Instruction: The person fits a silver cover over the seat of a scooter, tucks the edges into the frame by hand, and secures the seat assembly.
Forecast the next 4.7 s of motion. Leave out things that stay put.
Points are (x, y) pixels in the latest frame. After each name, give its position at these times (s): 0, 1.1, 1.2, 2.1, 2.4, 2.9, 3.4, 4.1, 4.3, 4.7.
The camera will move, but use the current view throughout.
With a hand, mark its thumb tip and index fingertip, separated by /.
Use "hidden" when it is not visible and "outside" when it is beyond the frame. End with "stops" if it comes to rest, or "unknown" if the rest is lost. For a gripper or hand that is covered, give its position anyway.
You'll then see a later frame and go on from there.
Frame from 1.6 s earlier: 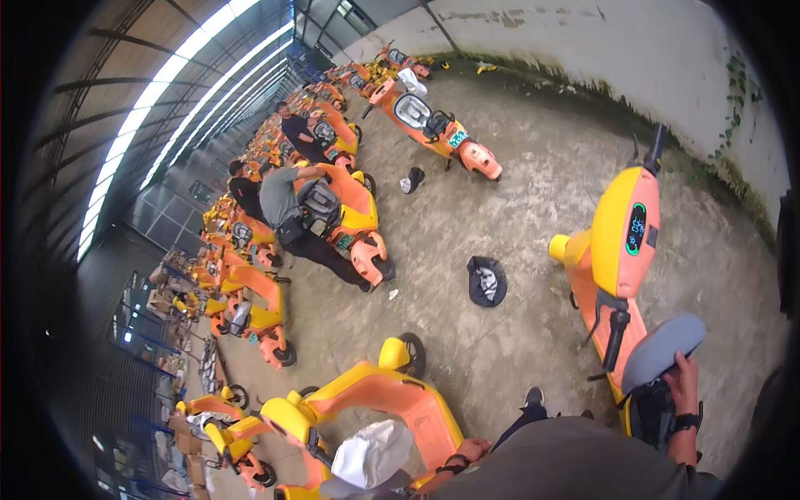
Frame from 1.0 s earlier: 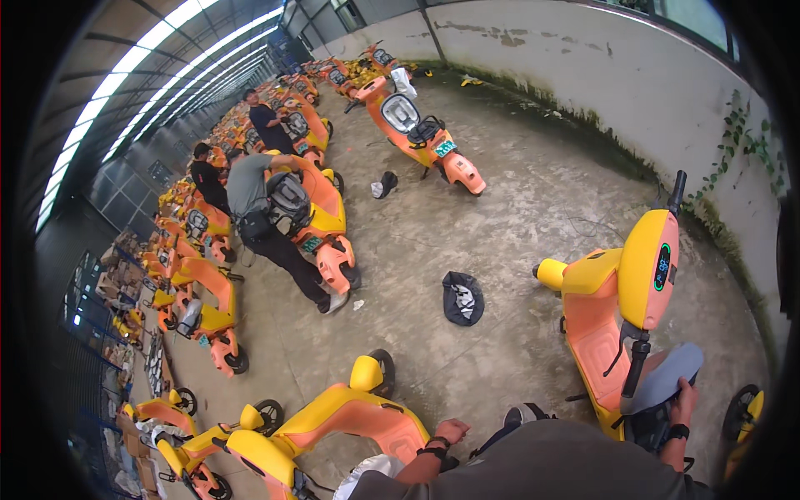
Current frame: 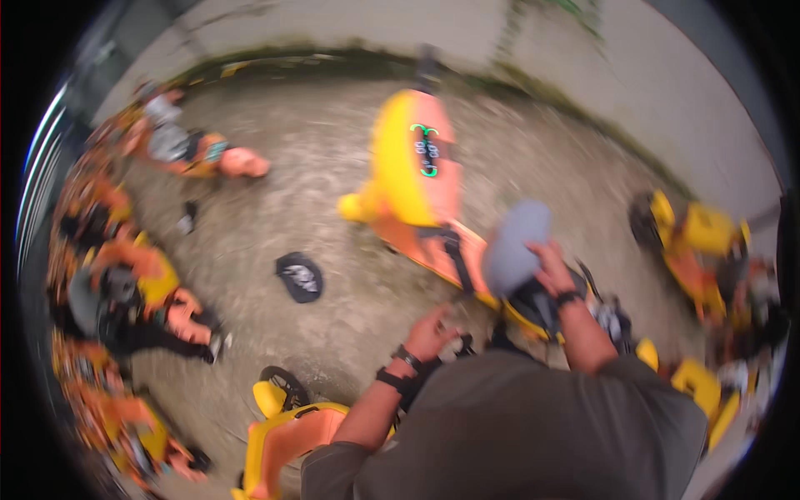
scooter seat with silver-grey cover: (518, 246) (533, 256) (533, 256) (531, 249) (526, 255) (533, 253) (526, 245) (520, 250) (522, 252) (538, 250)
left hand: (460, 331)/(447, 313) (534, 309)/(515, 271) (536, 309)/(516, 271) (524, 300)/(503, 261) (521, 304)/(503, 269) (526, 308)/(511, 268) (522, 302)/(505, 257) (500, 303)/(500, 266) (510, 303)/(504, 268) (540, 286)/(532, 247)
right hand: (530, 254)/(527, 238) (546, 290)/(547, 277) (546, 290)/(547, 278) (532, 275)/(539, 263) (522, 300)/(529, 289) (526, 291)/(541, 282) (519, 286)/(522, 271) (536, 249)/(542, 256) (542, 243)/(541, 246) (546, 250)/(546, 246)

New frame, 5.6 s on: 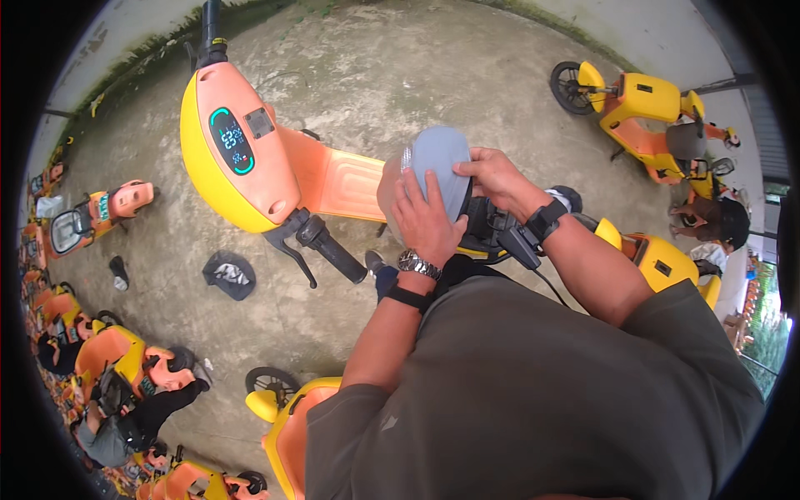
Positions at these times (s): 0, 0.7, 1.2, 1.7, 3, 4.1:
scooter seat with silver-grey cover: (428, 176) (427, 182) (435, 175) (421, 163) (397, 167) (395, 170)
left hand: (460, 217)/(429, 172) (477, 220)/(446, 175) (459, 213)/(430, 160) (424, 205)/(410, 156) (381, 204)/(373, 161) (387, 200)/(380, 158)
right hand: (453, 169)/(450, 166) (450, 162)/(454, 162) (450, 177)/(447, 161) (417, 177)/(416, 170) (390, 161)/(383, 160) (413, 142)/(409, 155)

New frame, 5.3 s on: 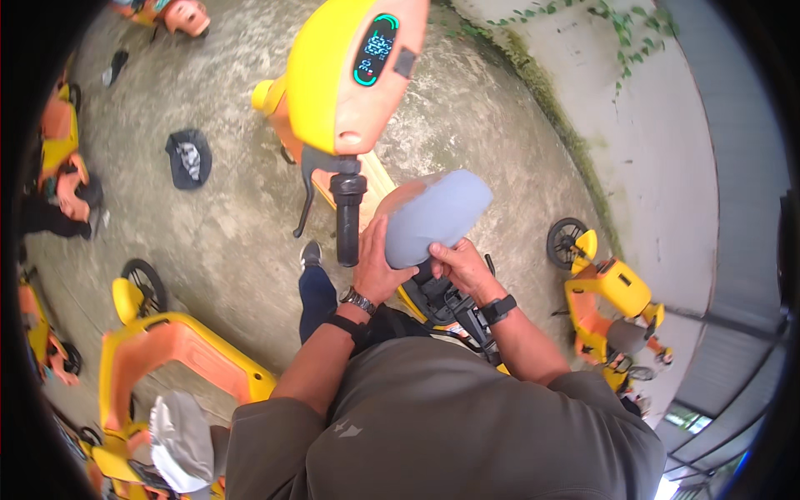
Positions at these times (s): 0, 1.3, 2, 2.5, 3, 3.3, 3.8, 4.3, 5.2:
scooter seat with silver-grey cover: (432, 217) (441, 222) (445, 218) (451, 225) (455, 270) (445, 282) (418, 276) (347, 202) (337, 197)
left hand: (412, 272)/(383, 216) (416, 274)/(396, 221) (417, 279)/(392, 255) (403, 266)/(396, 254) (396, 277)/(394, 277) (377, 260)/(389, 270) (356, 251)/(371, 263) (322, 244)/(326, 247) (340, 276)/(335, 282)
right hand: (435, 241)/(428, 242) (426, 283)/(423, 275) (430, 273)/(430, 270) (418, 286)/(416, 278) (431, 331)/(427, 322) (431, 341)/(427, 325) (461, 312)/(450, 307) (402, 305)/(403, 291) (397, 308)/(397, 297)

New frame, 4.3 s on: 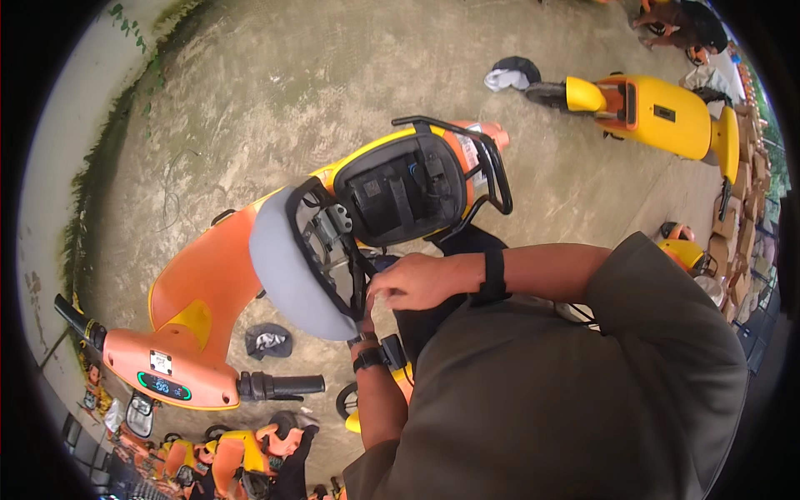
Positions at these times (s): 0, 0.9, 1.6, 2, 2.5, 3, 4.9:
scooter seat with silver-grey cover: (304, 259) (297, 271) (300, 273) (304, 265) (289, 262) (289, 267) (300, 222)
left hand: (337, 297)/(344, 284) (371, 288)/(378, 287) (363, 306)/(355, 299) (346, 312)/(335, 308) (314, 301)/(257, 314) (298, 304)/(253, 313) (307, 283)/(259, 286)
right hand: (394, 301)/(382, 289) (416, 261)/(407, 250) (398, 289)/(393, 277) (325, 222)/(315, 199) (325, 160)/(321, 153) (316, 194)/(312, 194) (337, 166)/(340, 172)

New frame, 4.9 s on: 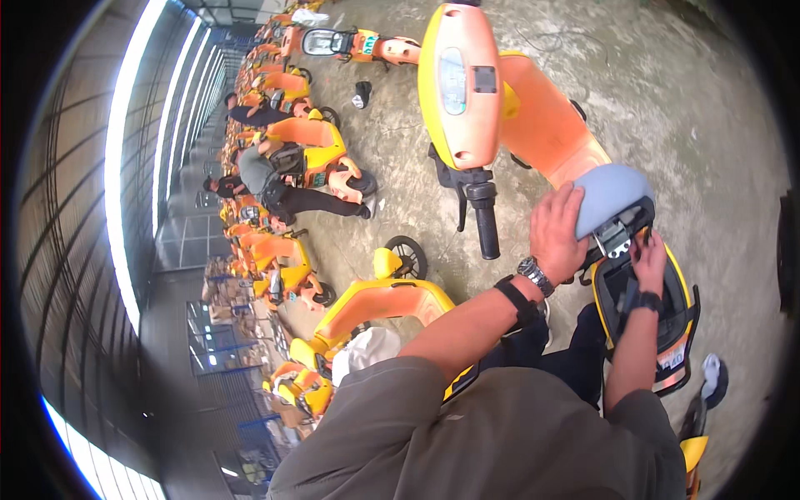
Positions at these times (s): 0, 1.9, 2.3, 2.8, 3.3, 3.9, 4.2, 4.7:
scooter seat with silver-grey cover: (611, 204) (600, 212) (602, 216) (613, 206) (638, 279) (643, 303) stops
left hand: (584, 232)/(585, 189) (563, 212)/(557, 170) (582, 230)/(580, 171) (571, 233)/(563, 188) (605, 332)/(620, 313) (586, 327)/(574, 317) (583, 272)/(581, 270) (593, 261)/(598, 271)
right hand: (658, 235)/(654, 238) (570, 293)/(572, 287) (577, 338)/(581, 337) (595, 411)/(597, 407) (633, 446)/(630, 443) (714, 411)/(716, 400) (709, 313)/(710, 296) (659, 230)/(660, 241)

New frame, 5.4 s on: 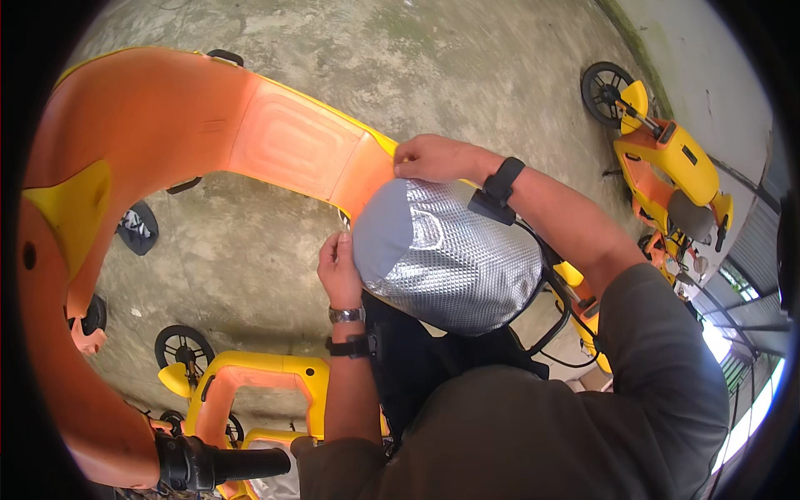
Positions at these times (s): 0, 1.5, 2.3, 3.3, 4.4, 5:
left hand: (348, 238)/(347, 239) (371, 263)/(356, 241) (368, 260)/(367, 256) (359, 272)/(350, 254) (350, 250)/(354, 245) (332, 260)/(346, 250)
right hand: (397, 181)/(405, 176) (412, 209)/(405, 198) (408, 198)/(401, 188) (428, 176)/(426, 170) (399, 178)/(398, 173) (445, 181)/(447, 181)

